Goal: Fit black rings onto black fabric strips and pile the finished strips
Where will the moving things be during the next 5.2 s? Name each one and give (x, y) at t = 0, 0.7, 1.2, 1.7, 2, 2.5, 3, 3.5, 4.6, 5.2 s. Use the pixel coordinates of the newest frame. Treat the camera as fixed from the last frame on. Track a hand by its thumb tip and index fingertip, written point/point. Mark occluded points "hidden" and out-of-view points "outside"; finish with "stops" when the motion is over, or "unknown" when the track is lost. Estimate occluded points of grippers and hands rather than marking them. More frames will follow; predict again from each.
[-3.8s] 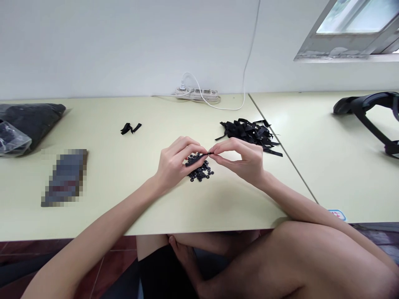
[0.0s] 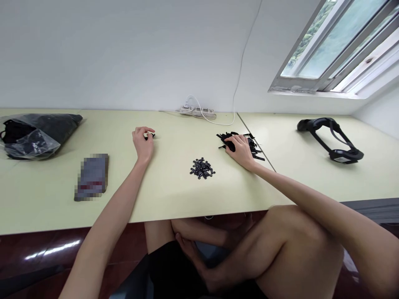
black fabric strip: hidden hidden (221, 148) (206, 145) (206, 146) (206, 146) (200, 147) (206, 147) (215, 149) (216, 150)
small black ring: hidden hidden hidden hidden hidden hidden hidden (208, 161) (215, 150) (215, 150)
left hand: (147, 135)/(154, 133) (151, 135)/(158, 134) (174, 141)/(179, 140) (215, 147)/(211, 147) (209, 143)/(203, 141) (210, 143)/(204, 143) (203, 146)/(202, 142) (205, 147)/(204, 147) (215, 151)/(216, 150) (215, 151)/(216, 151)
right hand: (227, 145)/(225, 142) (227, 142)/(227, 143) (218, 146)/(218, 152) (210, 152)/(208, 152) (213, 147)/(212, 154) (214, 151)/(213, 150) (211, 165)/(209, 164) (210, 162)/(206, 162) (216, 152)/(217, 153) (217, 150)/(217, 150)

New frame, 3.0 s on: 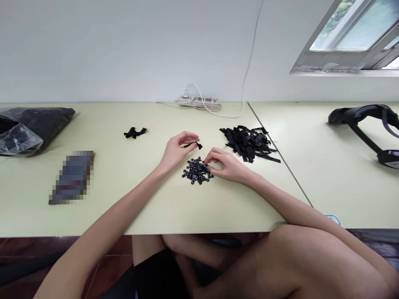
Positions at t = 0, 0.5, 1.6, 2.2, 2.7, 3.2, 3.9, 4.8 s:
black fabric strip: (196, 145) (202, 145) (212, 149) (214, 150) (214, 152) (212, 156) (211, 153) (206, 147)
small black ring: hidden (204, 163) (212, 150) (212, 150) hidden hidden hidden hidden
left hand: (199, 145)/(198, 139) (201, 145)/(199, 145) (211, 152)/(213, 150) (211, 152)/(212, 151) (210, 152)/(213, 152) (214, 150)/(213, 155) (215, 152)/(210, 156) (205, 147)/(202, 149)
right hand: (209, 167)/(206, 167) (207, 164)/(203, 164) (213, 152)/(214, 154) (215, 150)/(215, 150) (214, 152)/(213, 153) (217, 154)/(216, 158) (215, 156)/(212, 159) (205, 174)/(203, 173)

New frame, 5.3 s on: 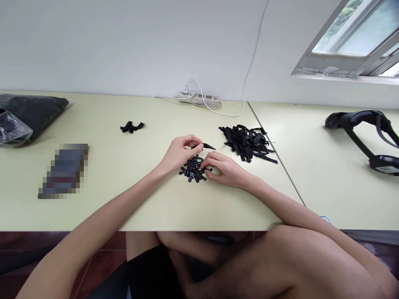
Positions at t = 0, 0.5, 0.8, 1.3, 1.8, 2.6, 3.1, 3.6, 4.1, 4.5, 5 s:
black fabric strip: (206, 146) (206, 146) (206, 146) (205, 145) (205, 145) (205, 148) (209, 149) (211, 150) (210, 151) (208, 152) (208, 154)
small black ring: hidden hidden hidden (207, 160) (209, 159) (208, 160) (214, 153) (215, 154) (215, 154) (216, 154) hidden
left hand: (206, 147)/(202, 148) (205, 147)/(203, 148) (205, 147)/(202, 149) (204, 145)/(202, 148) (204, 145)/(202, 147) (205, 148)/(205, 150) (211, 153)/(214, 154) (213, 154)/(215, 156) (213, 155)/(215, 156) (213, 155)/(215, 158) (213, 157)/(216, 159)
right hand: (206, 169)/(202, 171) (205, 172)/(202, 172) (204, 171)/(202, 172) (207, 160)/(207, 162) (209, 160)/(209, 161) (211, 161)/(211, 161) (215, 154)/(216, 157) (216, 154)/(219, 159) (216, 154)/(218, 157) (215, 156)/(218, 158) (216, 156)/(219, 162)

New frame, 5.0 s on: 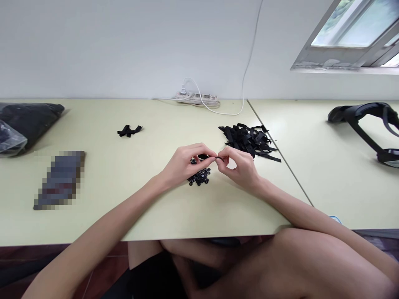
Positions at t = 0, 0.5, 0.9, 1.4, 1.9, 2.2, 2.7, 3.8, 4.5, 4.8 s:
black fabric strip: (208, 156) (209, 154) (209, 155) (212, 153) (212, 154) (210, 157) (211, 155) (207, 153) (206, 150) (201, 145)
left hand: (214, 159)/(218, 161) (216, 156)/(215, 159) (217, 156)/(214, 160) (214, 153)/(212, 156) (214, 153)/(213, 157) (212, 152)/(211, 156) (213, 153)/(213, 153) (212, 159)/(212, 153) (211, 150)/(208, 148) (204, 144)/(202, 141)
right hand: (217, 157)/(221, 164) (214, 157)/(218, 162) (216, 158)/(217, 162) (221, 152)/(219, 163) (217, 155)/(214, 152) (212, 158)/(212, 157) (212, 158)/(213, 157) (213, 156)/(214, 155) (218, 150)/(214, 151) (222, 146)/(218, 147)

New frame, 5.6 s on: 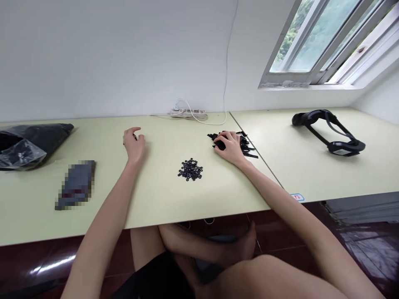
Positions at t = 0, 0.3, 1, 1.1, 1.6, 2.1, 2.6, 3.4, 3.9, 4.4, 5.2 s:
black fabric strip: (149, 139) (136, 136) stops
black fabric strip: hidden (224, 138) (189, 150) (189, 147) (193, 150) (194, 150) (195, 151) (202, 156) (203, 158) (206, 157) (198, 155)
small black ring: hidden hidden hidden hidden (198, 162) (198, 164) (202, 162) (202, 155) hidden hidden hidden
left hand: (141, 137)/(142, 130) (165, 140)/(171, 136) (193, 145)/(190, 145) (192, 144)/(189, 145) (195, 147)/(193, 148) (196, 144)/(192, 148) (198, 146)/(194, 148) (205, 152)/(200, 154) (205, 154)/(203, 154) (204, 153)/(204, 152) (195, 152)/(197, 154)
right hand: (217, 145)/(215, 144) (220, 138)/(220, 140) (199, 163)/(196, 164) (200, 170)/(196, 169) (199, 164)/(198, 165) (201, 163)/(199, 165) (203, 162)/(202, 163) (202, 154)/(204, 157) (203, 152)/(204, 153) (206, 154)/(207, 152) (203, 167)/(202, 168)

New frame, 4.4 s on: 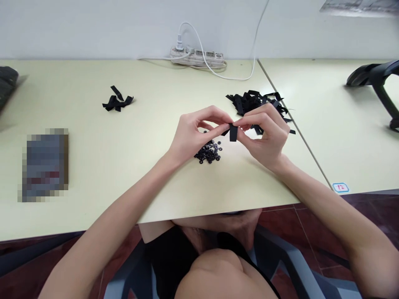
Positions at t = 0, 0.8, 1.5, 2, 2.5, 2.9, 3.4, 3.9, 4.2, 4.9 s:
black fabric strip: (232, 131) (217, 127) (220, 132) (220, 133) (225, 132) (223, 130) (222, 128) (221, 129) (221, 130) (222, 127)
small black ring: hidden hidden hidden (215, 148) (227, 124) stops
left hand: (232, 126)/(230, 123) (213, 123)/(216, 125) (214, 127)/(219, 131) (214, 127)/(219, 131) (219, 128)/(223, 131) (219, 126)/(220, 129) (222, 125)/(222, 124) (219, 125)/(220, 127) (219, 125)/(218, 129) (227, 122)/(222, 124)
right hand: (232, 126)/(233, 124) (220, 144)/(218, 146) (221, 151)/(220, 148) (218, 150)/(216, 152) (227, 124)/(226, 125) (226, 127)/(223, 125) (226, 127)/(224, 126) (225, 126)/(223, 127) (223, 128)/(223, 128) (225, 126)/(224, 125)

